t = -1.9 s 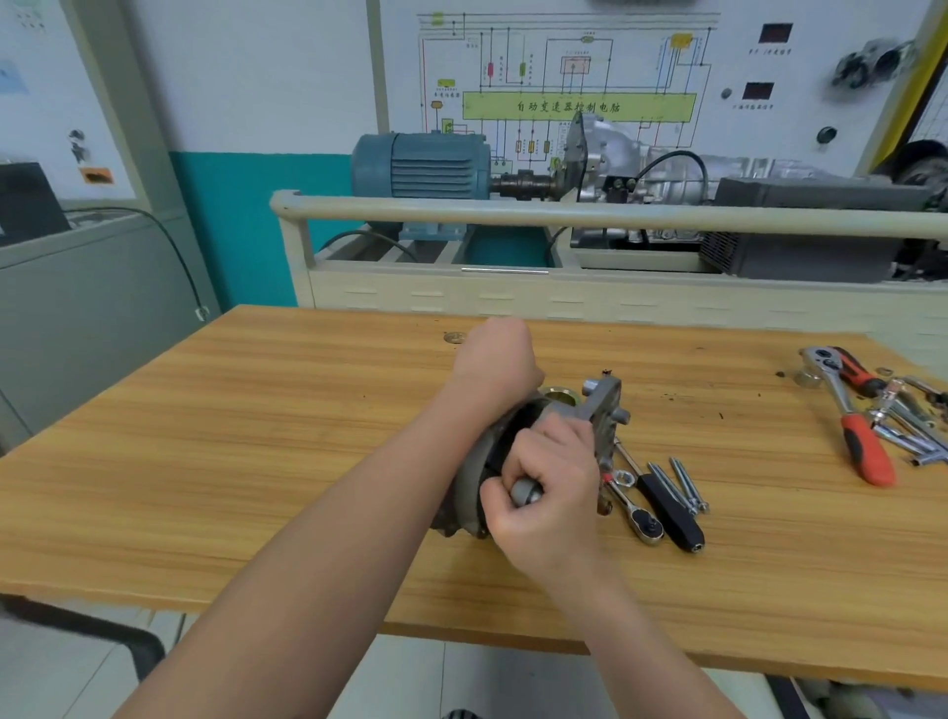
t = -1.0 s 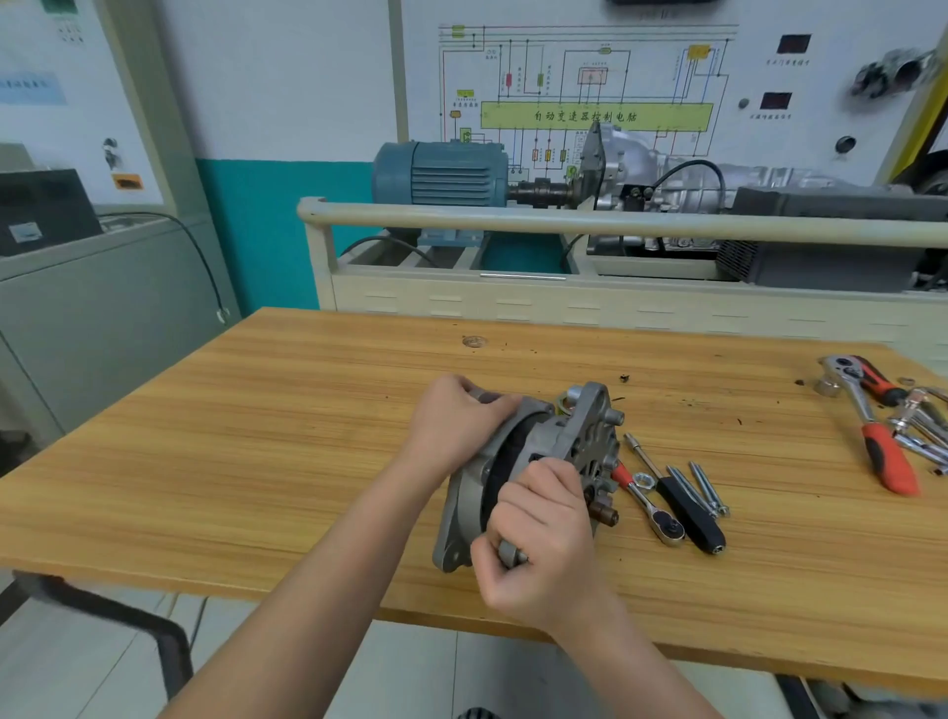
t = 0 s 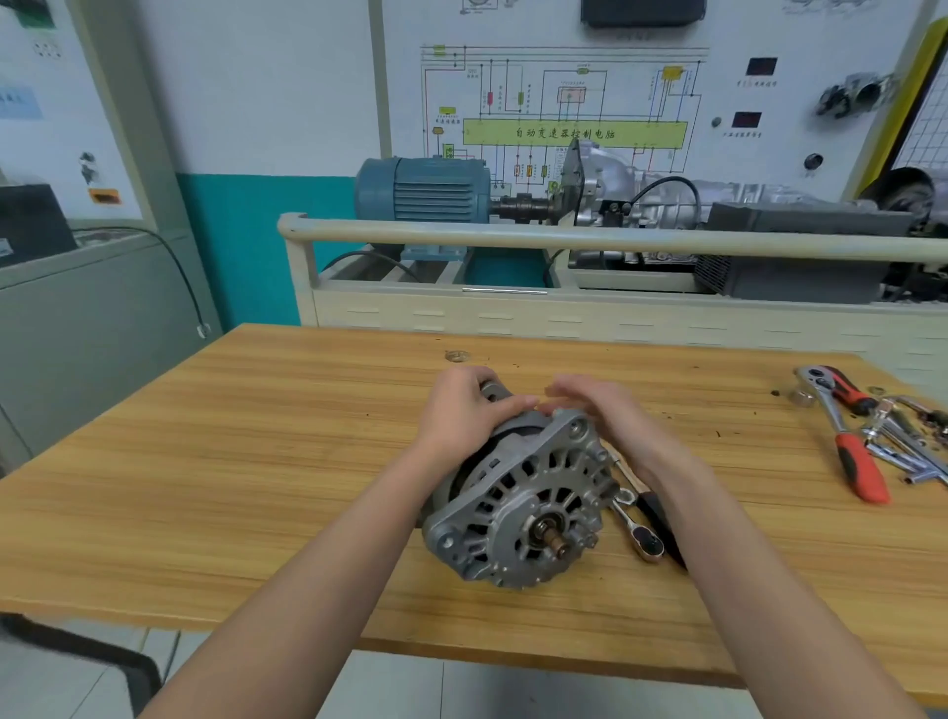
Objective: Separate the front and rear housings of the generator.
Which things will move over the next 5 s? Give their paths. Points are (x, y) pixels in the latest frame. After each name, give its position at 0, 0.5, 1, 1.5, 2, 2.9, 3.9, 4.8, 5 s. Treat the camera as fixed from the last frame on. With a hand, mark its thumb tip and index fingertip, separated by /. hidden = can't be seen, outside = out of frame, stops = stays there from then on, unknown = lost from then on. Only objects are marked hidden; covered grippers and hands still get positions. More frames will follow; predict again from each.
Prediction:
gray metal generator (alternator): (518, 489) (511, 499) (550, 476) (569, 532) (570, 531) (546, 525) (536, 529) (535, 530) (542, 524)
left hand: (538, 396)/(504, 411) (557, 417)/(534, 414) (594, 431)/(587, 407) (619, 528)/(539, 411) (606, 544)/(470, 444) (567, 563)/(483, 466) (559, 563)/(478, 475) (547, 562)/(497, 481) (548, 561)/(474, 473)
right hand: (545, 379)/(532, 397) (524, 428)/(524, 429) (553, 446)/(574, 406) (555, 537)/(584, 443) (540, 501)/(593, 425) (618, 402)/(624, 398) (504, 487)/(527, 419) (557, 515)/(558, 448) (682, 452)/(692, 430)

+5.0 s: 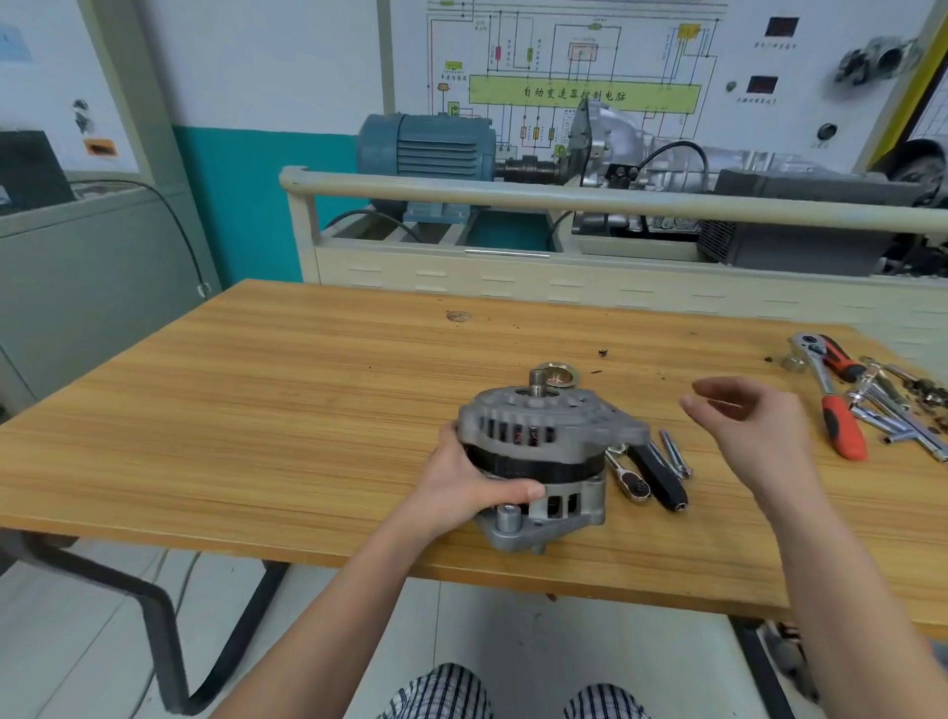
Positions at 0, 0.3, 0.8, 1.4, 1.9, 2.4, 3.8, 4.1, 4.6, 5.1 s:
left hand: (540, 494)/(472, 419) (543, 495)/(471, 418) (538, 494)/(481, 417) (555, 494)/(486, 405) (548, 493)/(480, 407) (538, 494)/(482, 416) (537, 500)/(470, 406) (530, 494)/(482, 410) (499, 455)/(474, 413) (458, 403)/(460, 419)
right hand: (672, 398)/(682, 380) (533, 466)/(542, 388) (514, 472)/(549, 363) (506, 436)/(577, 417) (519, 436)/(565, 382) (604, 349)/(570, 371) (611, 359)/(599, 351) (500, 465)/(483, 417) (461, 447)/(489, 439) (455, 405)/(474, 398)

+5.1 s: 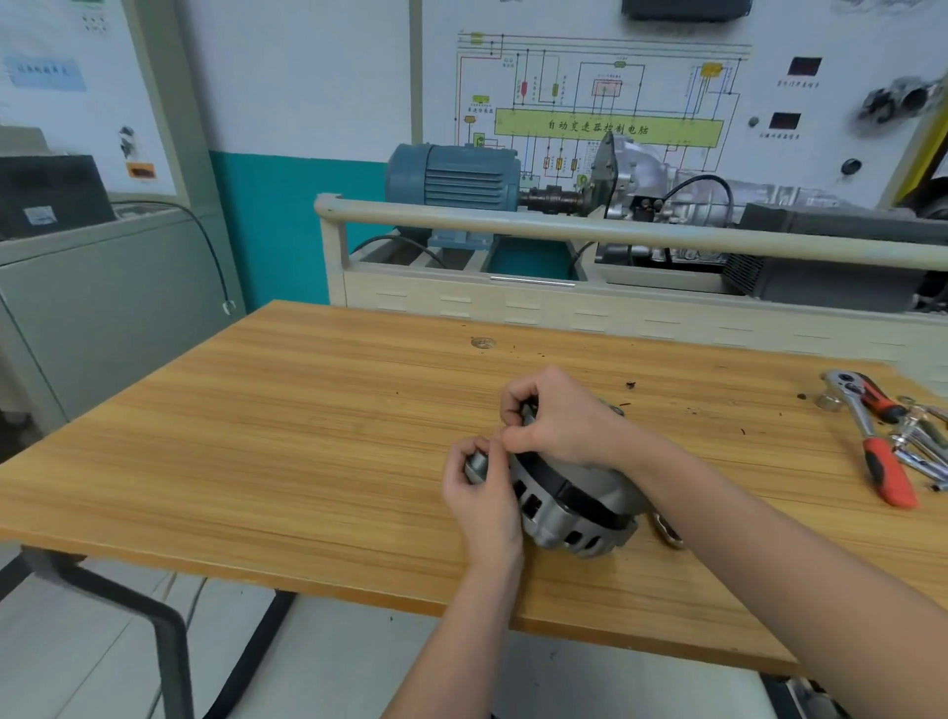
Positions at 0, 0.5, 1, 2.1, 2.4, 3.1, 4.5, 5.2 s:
gray metal generator (alternator): (570, 489) (583, 481) (559, 476) (570, 479) (568, 487) (547, 501) (567, 483) (539, 459)
left hand: (494, 436)/(497, 454) (558, 357)/(549, 393) (579, 384)/(555, 383) (589, 402)/(595, 384) (563, 382)/(568, 379) (569, 383)/(565, 388) (638, 390)/(546, 352) (584, 442)/(522, 364)
right hand: (495, 440)/(517, 435) (567, 387)/(590, 390) (565, 392)/(596, 411) (601, 413)/(625, 424) (596, 411)/(627, 423) (566, 426)/(594, 436) (592, 513)/(616, 427) (564, 489)/(602, 409)

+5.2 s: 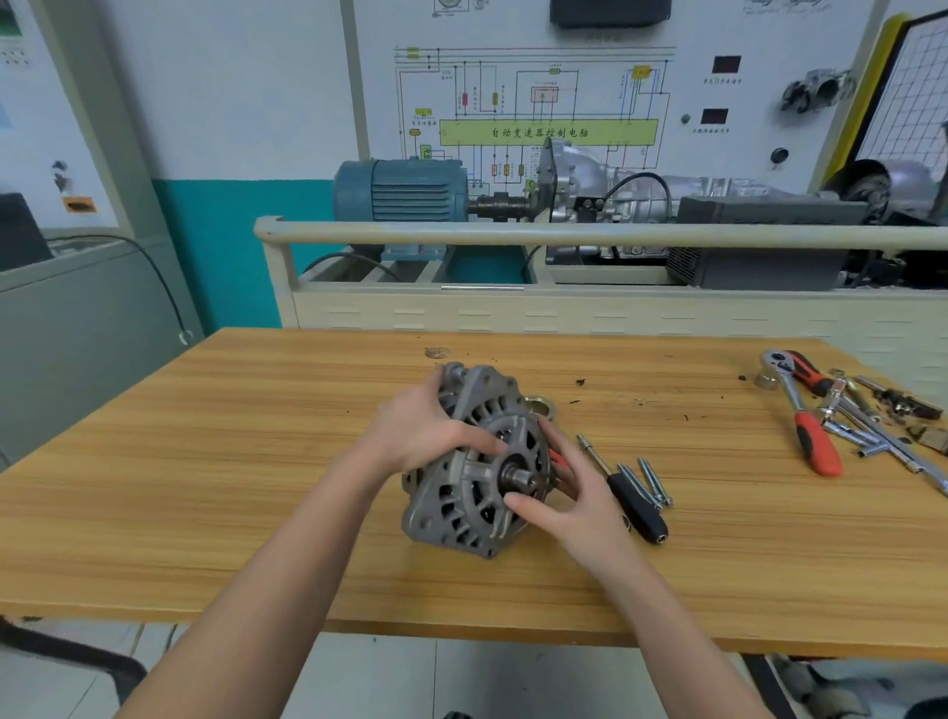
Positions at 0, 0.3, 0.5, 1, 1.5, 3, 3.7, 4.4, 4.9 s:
gray metal generator (alternator): (474, 467) (457, 452) (443, 440) (433, 450) (477, 476) (480, 475) (485, 476) (481, 482) (478, 480)
left hand: (509, 447)/(456, 373) (466, 422)/(445, 386) (442, 405)/(444, 414) (420, 411)/(438, 425) (464, 429)/(473, 440) (455, 563)/(432, 437) (445, 432)/(443, 413) (431, 439)/(435, 424) (413, 441)/(422, 427)
right hand: (498, 494)/(533, 411) (477, 462)/(508, 389) (460, 448)/(486, 385) (451, 455)/(481, 397) (476, 577)/(524, 411) (480, 576)/(537, 428) (547, 424)/(521, 415) (574, 428)/(524, 420) (568, 430)/(518, 423)

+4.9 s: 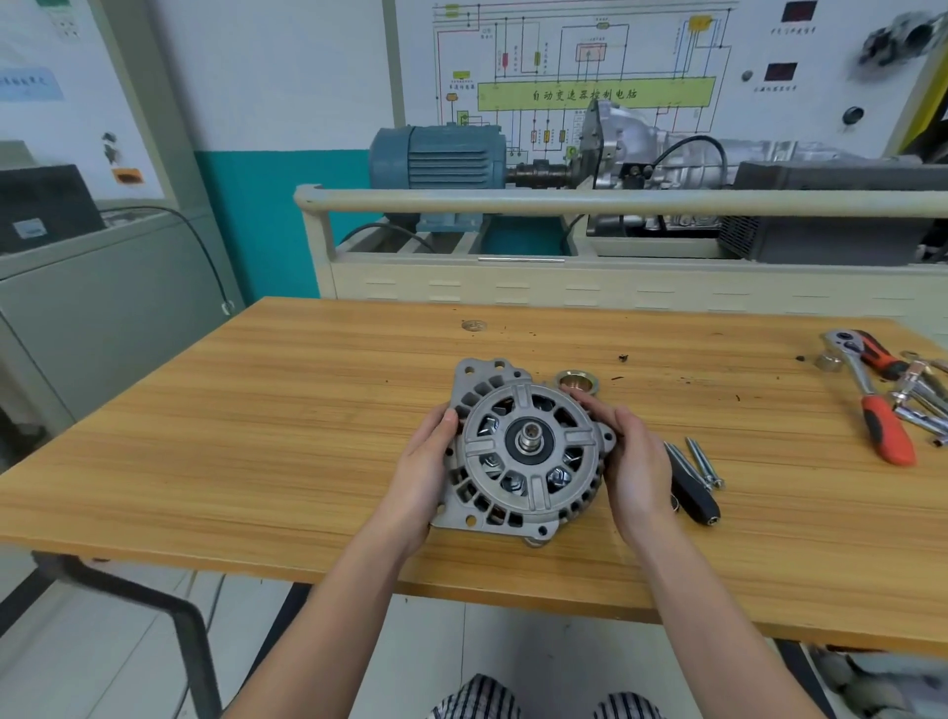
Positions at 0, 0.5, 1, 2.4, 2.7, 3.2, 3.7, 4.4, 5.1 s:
gray metal generator (alternator): (521, 452) (521, 452) (523, 453) (533, 451) (541, 458) (543, 440) (545, 436) (592, 451) (577, 460)
left hand: (457, 410)/(465, 397) (457, 421)/(471, 409) (456, 423)/(466, 411) (531, 444)/(503, 442) (559, 462)/(510, 413) (573, 481)/(501, 348) (571, 482)/(503, 344) (606, 527)/(568, 370) (580, 524)/(585, 410)
right hand: (619, 404)/(565, 396) (616, 406)/(574, 403) (610, 409)/(575, 401) (558, 372)/(543, 404) (587, 375)/(568, 416) (611, 397)/(577, 404) (562, 339)/(557, 336) (616, 455)/(624, 384) (604, 499)/(637, 401)

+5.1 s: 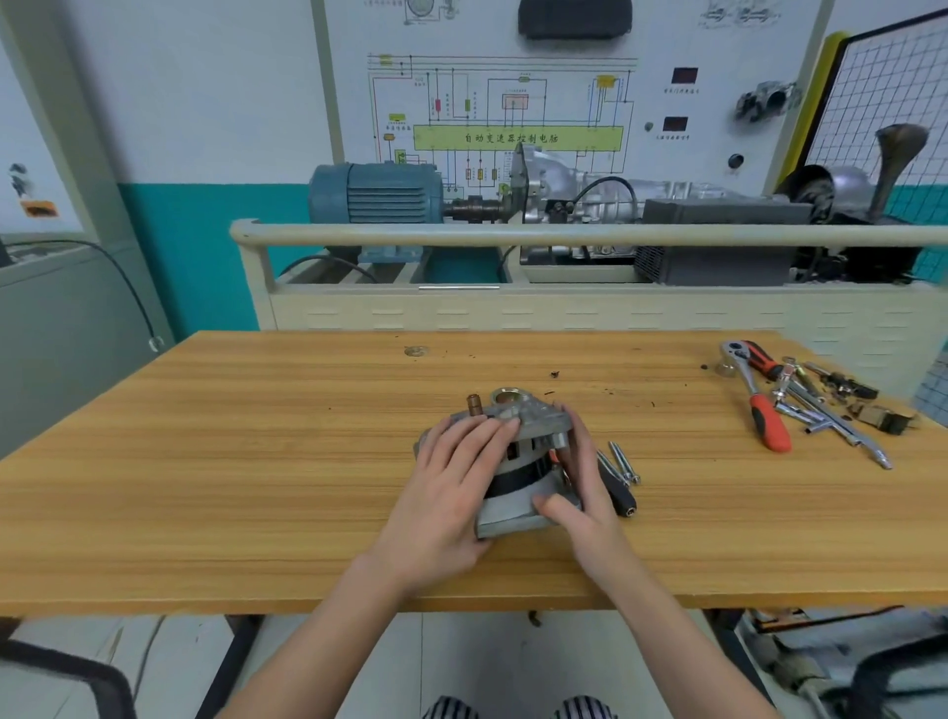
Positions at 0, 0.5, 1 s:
gray metal generator (alternator): (507, 465) (495, 455) (487, 463)
left hand: (513, 524)/(509, 419) (517, 515)/(493, 404) (512, 522)/(495, 435)
right hand: (532, 499)/(555, 408) (502, 487)/(546, 393) (496, 507)/(522, 423)

